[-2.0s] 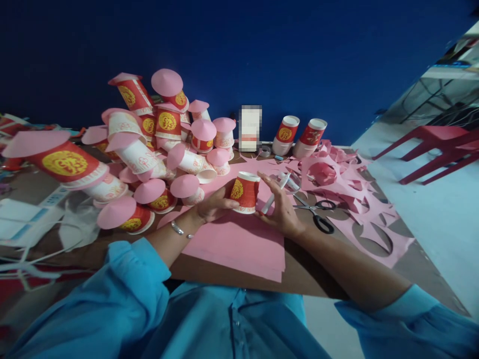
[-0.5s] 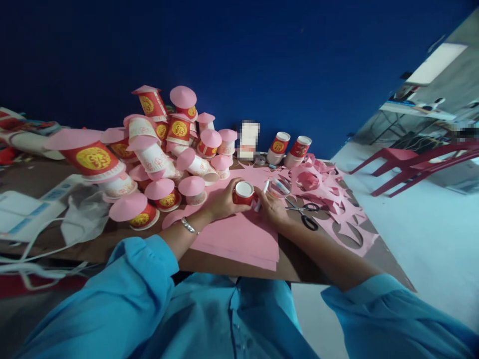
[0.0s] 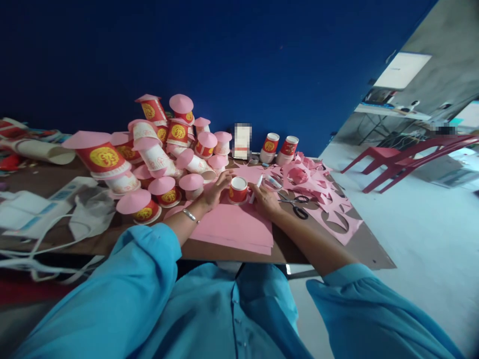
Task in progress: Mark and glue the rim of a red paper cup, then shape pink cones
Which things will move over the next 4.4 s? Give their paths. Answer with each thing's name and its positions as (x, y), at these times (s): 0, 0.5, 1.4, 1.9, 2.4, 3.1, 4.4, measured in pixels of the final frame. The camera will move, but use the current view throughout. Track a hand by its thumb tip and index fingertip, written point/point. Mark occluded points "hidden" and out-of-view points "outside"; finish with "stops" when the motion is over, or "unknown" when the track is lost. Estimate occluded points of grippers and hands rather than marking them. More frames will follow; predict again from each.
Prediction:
white marker pen: (256, 188) (260, 186) (272, 186) (271, 186) (275, 184) (275, 186) (261, 193)
right hand: (254, 196)/(245, 186) (256, 194)/(247, 186) (269, 189)/(263, 184) (269, 191)/(261, 188) (267, 192)/(263, 184) (277, 201)/(264, 187) (266, 200)/(266, 204)

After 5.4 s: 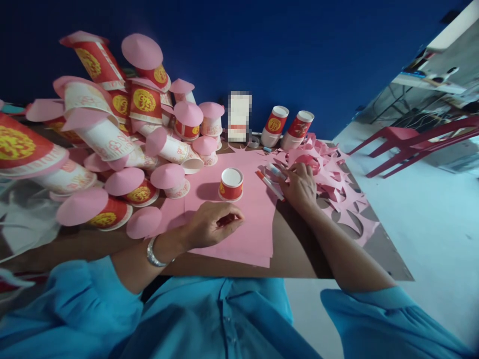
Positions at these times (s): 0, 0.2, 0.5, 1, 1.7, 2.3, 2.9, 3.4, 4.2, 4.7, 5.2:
white and blue glue tube: (277, 173) (279, 173) (266, 173) (194, 208) (227, 214) (230, 201) (212, 200) (214, 202) (213, 202) (223, 191) (246, 174)
left hand: (241, 218)/(239, 222) (239, 218)/(239, 220) (239, 211)/(233, 197) (222, 199)/(218, 198) (211, 192)/(216, 187) (229, 205)/(220, 189) (233, 208)/(226, 199) (233, 208)/(224, 202) (233, 206)/(223, 200) (235, 209)/(221, 180) (231, 198)/(229, 168)
right hand: (279, 175)/(277, 168) (282, 173)/(281, 172) (275, 175)/(275, 170) (235, 202)/(233, 192) (249, 203)/(237, 205) (247, 203)/(238, 196) (250, 203)/(243, 207) (243, 207)/(243, 208) (241, 210)/(239, 210) (250, 197)/(246, 190) (263, 178)/(263, 175)

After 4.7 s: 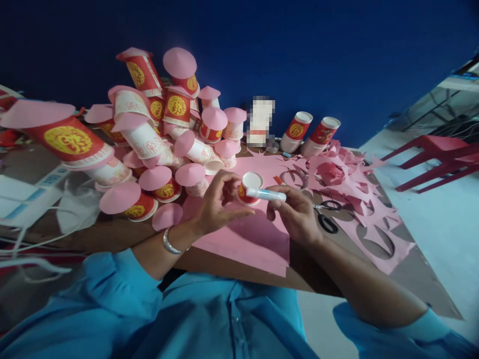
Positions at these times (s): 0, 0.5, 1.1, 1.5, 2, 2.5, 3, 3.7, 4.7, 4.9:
red paper cup: (250, 187) (251, 188) (246, 198) (246, 200) (245, 198) (242, 193) (240, 191) (242, 192) (247, 192) (248, 193)
white and blue glue tube: (266, 194) (289, 183) (286, 189) (280, 194) (280, 196) (282, 200) (274, 205) (269, 214) stops
left hand: (255, 212)/(242, 183) (248, 201)/(249, 171) (252, 208)/(250, 185) (252, 209)/(251, 187) (253, 206)/(248, 185) (254, 203)/(244, 181) (250, 200)/(242, 179) (254, 202)/(243, 179) (254, 203)/(247, 179) (254, 203)/(249, 180)
right hand: (272, 201)/(267, 194) (285, 184)/(284, 180) (283, 192)/(281, 185) (272, 196)/(274, 190) (272, 198)/(276, 191) (271, 201)/(273, 195) (263, 206)/(266, 202) (258, 217)/(261, 209) (260, 219)/(266, 212) (258, 218)/(264, 211)

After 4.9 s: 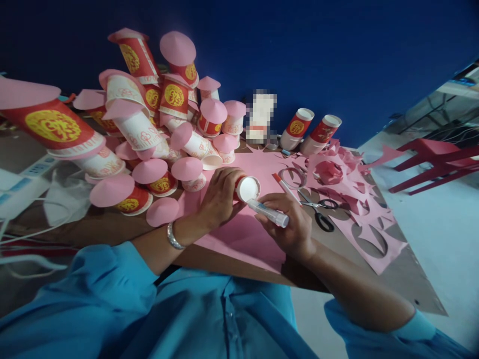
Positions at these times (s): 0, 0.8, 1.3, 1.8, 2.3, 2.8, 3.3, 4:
red paper cup: (246, 189) (250, 193) (251, 193) (250, 204) (251, 213) (251, 215) (252, 217) (250, 208)
white and blue glue tube: (269, 212) (266, 217) (267, 216) (280, 202) (288, 193) (281, 195) (281, 188) (286, 187)
left hand: (252, 200)/(247, 176) (243, 198)/(250, 179) (243, 198)/(250, 179) (255, 218)/(258, 184) (251, 230)/(261, 207) (248, 232)/(261, 210) (250, 233)/(263, 208) (251, 224)/(257, 195)
right hand: (256, 215)/(262, 208) (253, 219)/(258, 212) (255, 218)/(259, 211) (269, 207)/(275, 197) (279, 196)/(279, 191) (270, 196)/(273, 193) (271, 187)/(274, 188) (274, 185)/(279, 189)

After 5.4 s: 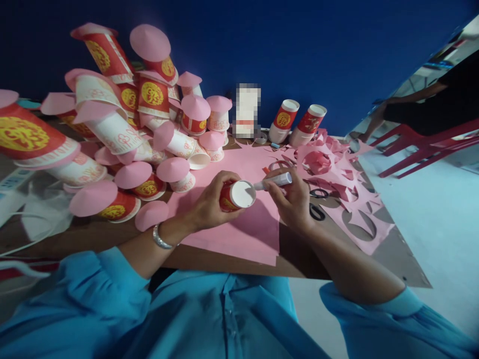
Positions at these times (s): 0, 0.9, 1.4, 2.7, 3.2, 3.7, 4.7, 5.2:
red paper cup: (237, 196) (238, 197) (238, 196) (245, 211) (244, 213) (246, 216) (238, 193) (238, 190)
white and blue glue tube: (274, 182) (273, 177) (277, 178) (269, 190) (269, 190) (266, 189) (265, 197) (269, 196)
left hand: (243, 207)/(238, 182) (243, 210)/(240, 182) (243, 211)/(239, 181) (245, 224)/(252, 200) (245, 227)/(253, 203) (245, 232)/(253, 205) (244, 206)/(244, 181) (248, 205)/(238, 176)
right hand: (262, 179)/(267, 182) (263, 175)/(267, 178) (271, 178)/(270, 176) (261, 198)/(263, 186) (260, 197)/(262, 187) (260, 195)/(261, 185) (252, 201)/(257, 194) (256, 203)/(262, 194)

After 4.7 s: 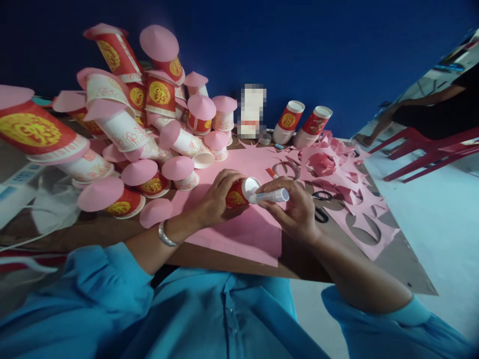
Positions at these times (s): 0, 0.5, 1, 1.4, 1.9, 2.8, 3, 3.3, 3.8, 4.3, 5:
red paper cup: (242, 192) (242, 189) (242, 188) (241, 185) stops
white and blue glue tube: (269, 196) (273, 196) (267, 206) (272, 176) (250, 199) (243, 192) (241, 190) (243, 192) (244, 192) (260, 177) (256, 188)
left hand: (248, 205)/(248, 181) (251, 205)/(242, 176) (251, 204)/(241, 176) (244, 196)/(239, 166) (248, 206)/(251, 191) (247, 200)/(238, 193) (246, 199)/(236, 192) (248, 200)/(232, 195) (249, 200)/(232, 197) (230, 175)/(231, 167) (215, 186)/(218, 183)
right hand: (257, 201)/(261, 194) (261, 202)/(266, 193) (257, 216)/(261, 202) (272, 178)/(277, 173) (255, 199)/(249, 196) (257, 201)/(258, 193) (256, 203)/(255, 189) (253, 203)/(257, 192) (251, 202)/(259, 193) (271, 182)/(271, 172) (268, 191)/(261, 185)

